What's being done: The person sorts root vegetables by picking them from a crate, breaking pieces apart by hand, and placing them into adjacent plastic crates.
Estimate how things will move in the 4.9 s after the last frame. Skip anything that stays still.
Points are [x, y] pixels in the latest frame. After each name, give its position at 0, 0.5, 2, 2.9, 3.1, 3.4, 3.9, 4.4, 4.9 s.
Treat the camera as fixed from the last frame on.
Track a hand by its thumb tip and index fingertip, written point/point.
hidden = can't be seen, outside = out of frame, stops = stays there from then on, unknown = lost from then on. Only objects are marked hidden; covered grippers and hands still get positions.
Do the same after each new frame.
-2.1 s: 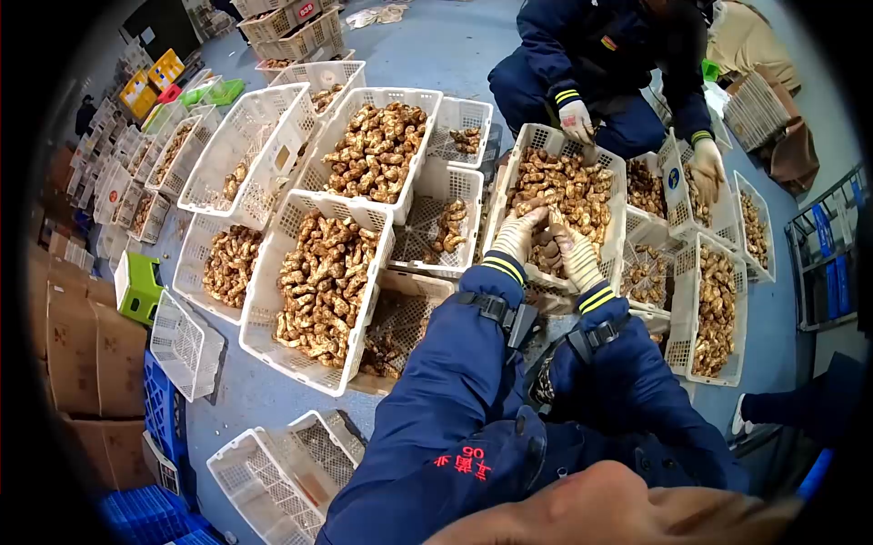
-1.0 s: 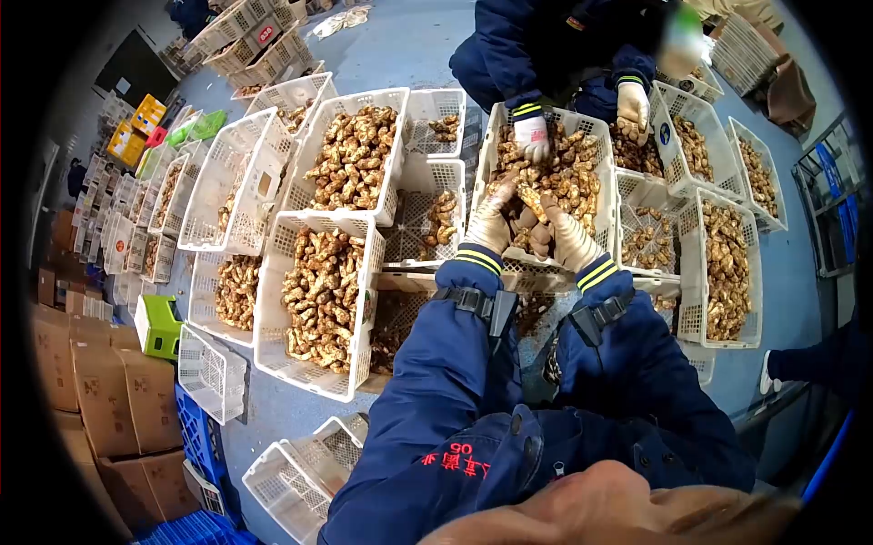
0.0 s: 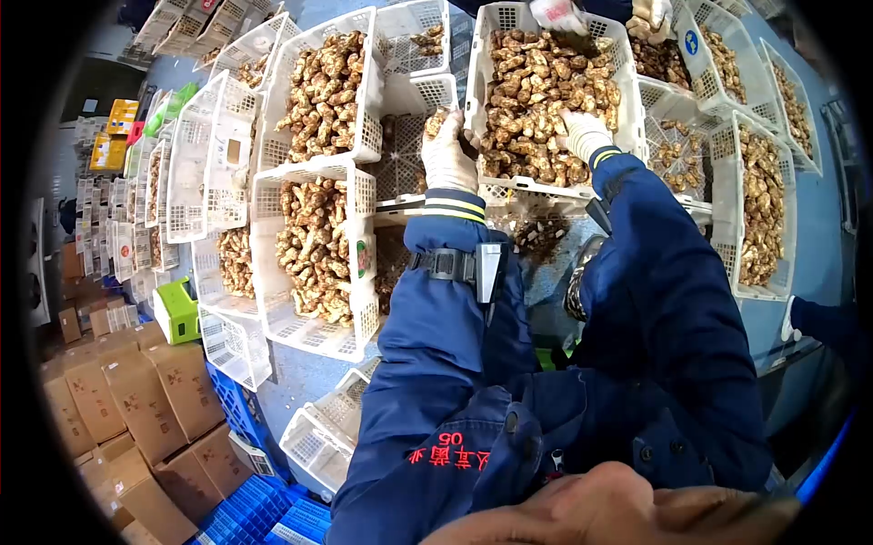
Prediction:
brown-capped matsutake mushroom: [436, 124] [472, 120] [497, 127] [495, 133] [503, 155] [502, 153] [490, 157] [498, 153] [488, 145]
small tan matsutake mushroom: [559, 127] [553, 96] [548, 107] [534, 112] [573, 112] [585, 125] [566, 130] [572, 134] [576, 136]
left hand: [454, 111]/[454, 112] [489, 113]/[488, 112] [451, 103]/[494, 98] [461, 110]/[507, 99] [466, 129]/[516, 117] [467, 135]/[521, 125] [451, 136]/[512, 128] [454, 128]/[499, 120] [448, 128]/[481, 124]
right hand: [561, 138]/[563, 114] [544, 96]/[540, 77] [544, 109]/[548, 91] [517, 141]/[528, 92] [578, 121]/[577, 82] [600, 119]/[593, 96] [577, 124]/[567, 104] [581, 138]/[569, 106] [574, 138]/[575, 100]

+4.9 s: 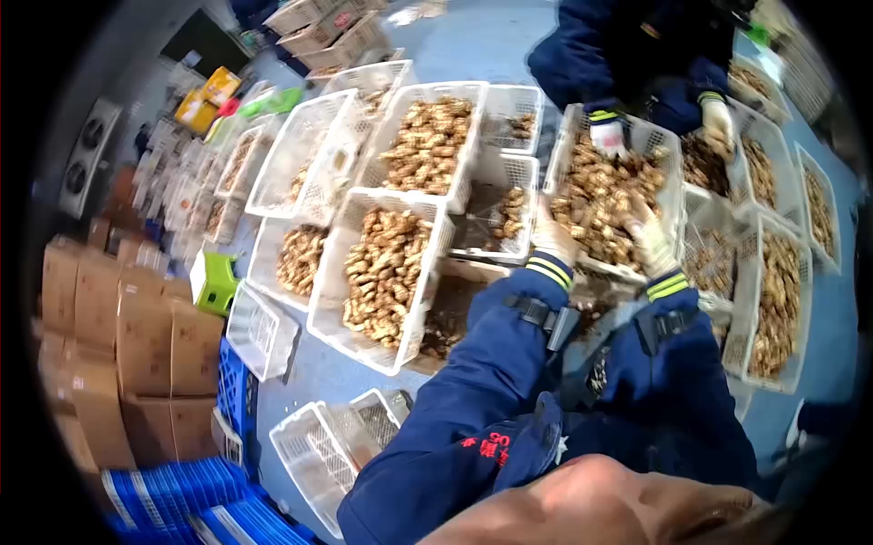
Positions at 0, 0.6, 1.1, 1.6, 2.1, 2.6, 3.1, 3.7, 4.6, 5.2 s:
brown-capped matsutake mushroom: [561, 213] [560, 206] [573, 209] [584, 213] [579, 201] [575, 198] [578, 198] [592, 198] [580, 196] [569, 198]
small tan matsutake mushroom: [625, 215] [615, 215] [656, 208] [692, 207] hidden hidden hidden hidden hidden hidden
thick pale-stemmed matsutake mushroom: hidden hidden hidden hidden hidden hidden [654, 215] [646, 208] [613, 201] [598, 197]
left hand: [535, 193]/[559, 196] [569, 198]/[567, 197] [575, 198]/[578, 200] [581, 202]/[584, 206] [582, 195]/[584, 199] [580, 195]/[581, 198] [583, 196]/[587, 202] [602, 199]/[603, 193] [592, 193]/[592, 189] [577, 191]/[581, 191]
right hand: [623, 214]/[628, 189] [608, 221]/[620, 191] [659, 201]/[659, 194] [698, 199]/[692, 200] [652, 213]/[657, 205] [646, 226]/[650, 219] [643, 242]/[644, 240] [640, 201]/[630, 198] [623, 208]/[619, 192] [611, 205]/[609, 176]

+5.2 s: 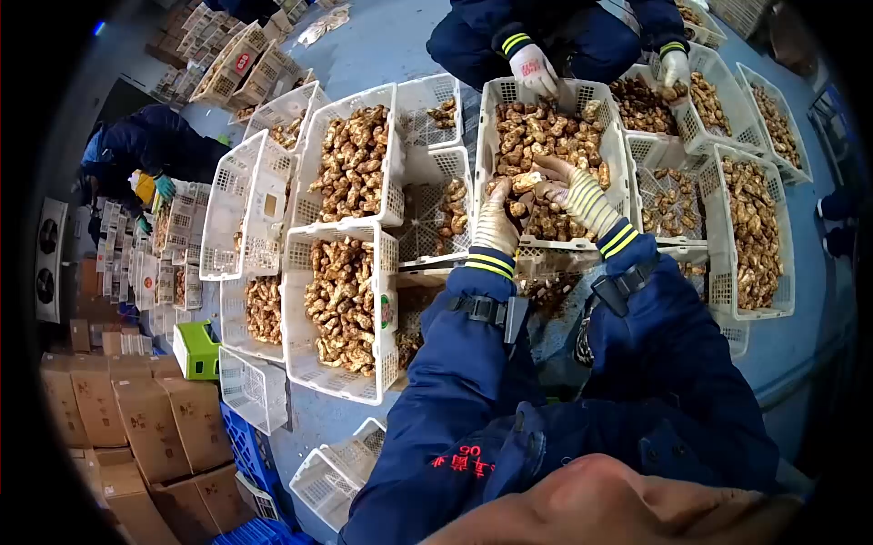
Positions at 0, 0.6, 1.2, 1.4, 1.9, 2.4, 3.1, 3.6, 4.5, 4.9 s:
brown-capped matsutake mushroom: [498, 188] [433, 197] [485, 181] [491, 181] [449, 183] [437, 185] [489, 216] [513, 216] [457, 225] [422, 258]
thick pale-stemmed matsutake mushroom: [528, 180] [445, 198] [503, 183] [509, 188] [469, 176] [455, 193] [505, 203] [526, 227] [476, 233] [452, 266]
cream and brown matsutake mushroom: hidden hidden hidden [545, 152] [508, 170] [496, 171] [549, 186] [549, 210] [537, 194] [565, 199]
left hand: [503, 179]/[510, 177] [414, 183]/[427, 183] [504, 178]/[502, 174] [506, 180]/[505, 177] [467, 177]/[470, 174] [450, 181]/[453, 180] [461, 193]/[509, 179] [486, 196]/[509, 188] [458, 208]/[470, 206] [441, 248]/[438, 246]
right hand: [541, 188]/[534, 154] [584, 159]/[581, 153] [564, 187]/[568, 173] [542, 156]/[541, 146] [516, 179]/[516, 166] [502, 166]/[489, 167] [559, 183]/[541, 188] [531, 215]/[533, 208] [529, 198]/[536, 189] [557, 200]/[556, 187]

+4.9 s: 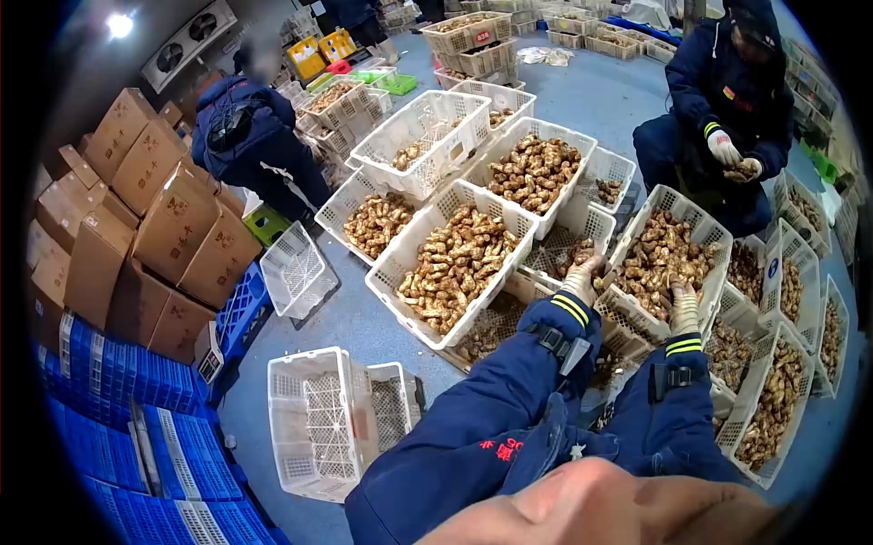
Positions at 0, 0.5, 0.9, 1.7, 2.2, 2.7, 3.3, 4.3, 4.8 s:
brown-capped matsutake mushroom: [582, 255] [583, 258] [580, 254] [581, 255] [579, 256] [581, 257] [587, 258] [591, 260] [652, 292]
thick pale-stemmed matsutake mushroom: [597, 272] [594, 272] [591, 268] [594, 270] [591, 269] [594, 268] [595, 271] [605, 254] [665, 293]
cream and brown matsutake mushroom: [679, 283] [690, 289] [687, 288] [686, 289] [684, 288] [684, 287] [683, 287] [683, 287] [728, 317]
left hand: [600, 256]/[598, 254] [566, 242]/[593, 249] [564, 242]/[596, 247] [564, 245]/[592, 250] [561, 243]/[594, 249] [562, 245]/[592, 248] [577, 244]/[591, 250] [572, 238]/[602, 248] [646, 258]/[665, 272]
right hand: [676, 279]/[676, 274] [687, 283]/[691, 282] [682, 284]/[691, 285] [680, 287]/[685, 282] [681, 285]/[686, 284] [679, 285]/[682, 284] [680, 286]/[685, 282] [682, 285]/[676, 284] [736, 324]/[727, 316]

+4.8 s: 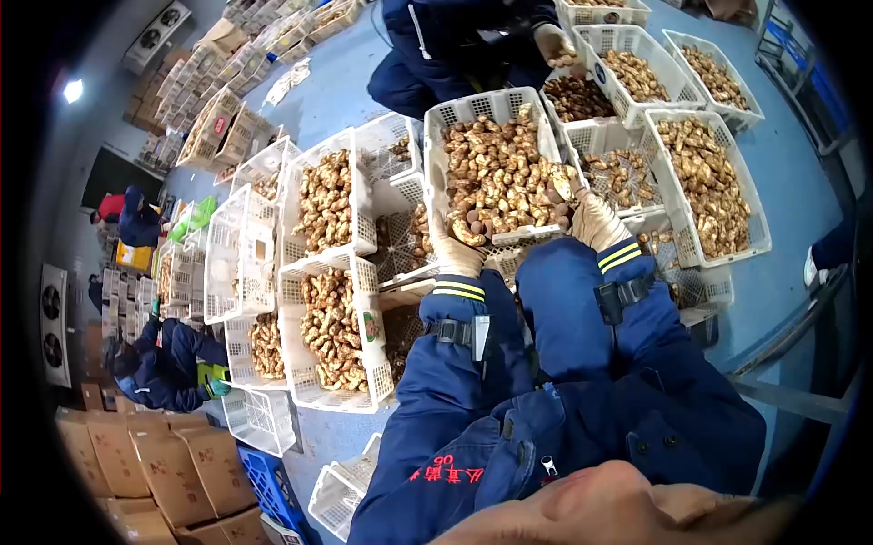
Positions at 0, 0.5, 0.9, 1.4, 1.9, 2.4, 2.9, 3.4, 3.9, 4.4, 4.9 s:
brown-capped matsutake mushroom: [467, 233] [480, 224] [483, 224] [484, 226] [483, 225] [490, 198] [532, 208] [564, 201] [710, 199] hidden hidden
thick pale-stemmed matsutake mushroom: [480, 221] [495, 215] [496, 215] [498, 216] [497, 215] [505, 207] hidden hidden hidden hidden hidden
cream and brown matsutake mushroom: [562, 184] [609, 225] [614, 222] [620, 197] hidden hidden hidden hidden hidden hidden hidden
left hand: [432, 212]/[463, 205] [454, 202]/[479, 199] [457, 202]/[482, 198] [461, 202]/[483, 200] [458, 203]/[481, 203] [459, 197]/[490, 190] [487, 192]/[521, 191] [497, 200]/[517, 201] [499, 207]/[512, 210] [445, 189]/[456, 186] [420, 191]/[428, 190]
right hand: [577, 184]/[562, 182] [617, 233]/[605, 222] [616, 226]/[617, 226] [622, 201]/[625, 205] [645, 201]/[631, 197] [616, 184]/[602, 175] [546, 198]/[536, 195] [563, 199]/[558, 190] [705, 204]/[695, 199] [586, 145]/[576, 141] [513, 196]/[511, 187]

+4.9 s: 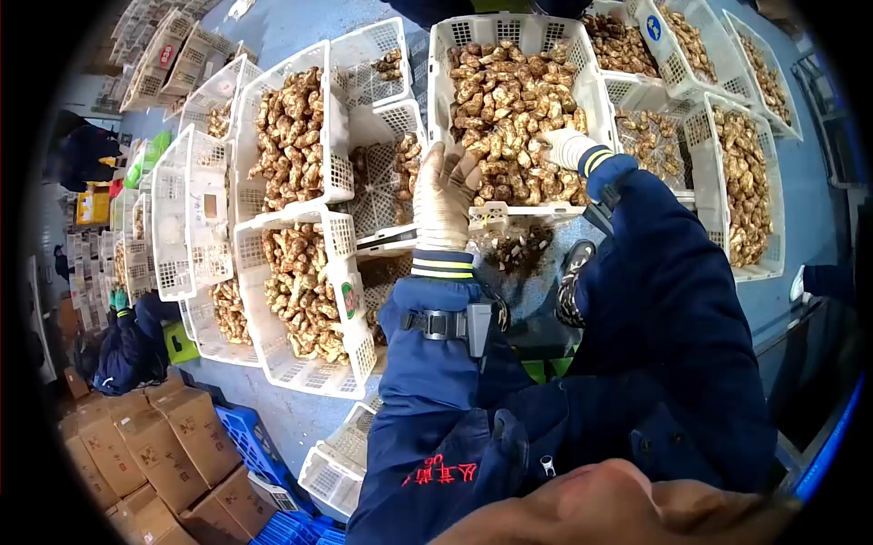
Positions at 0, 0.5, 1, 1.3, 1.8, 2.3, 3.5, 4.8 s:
stubby brown matsutake mushroom: [540, 144] [486, 140] [449, 144] [442, 158] [435, 156] [435, 155] [422, 156] [451, 166]
pale tan matsutake mushroom: hidden hidden hidden hidden hidden [518, 126] [473, 131] [497, 153]
left hand: [435, 152]/[444, 146] [474, 151]/[466, 147] [469, 146]/[461, 136] [467, 149]/[465, 148] [457, 148]/[455, 145] [451, 154]/[450, 151] [434, 152]/[413, 144] [469, 160]/[454, 143]
right hand: [544, 156]/[540, 140] [503, 134]/[495, 120] [546, 173]/[547, 173] [518, 120]/[521, 126] [507, 128]/[511, 131] [522, 145]/[517, 143] [471, 138]/[464, 122] [501, 165]/[511, 131]

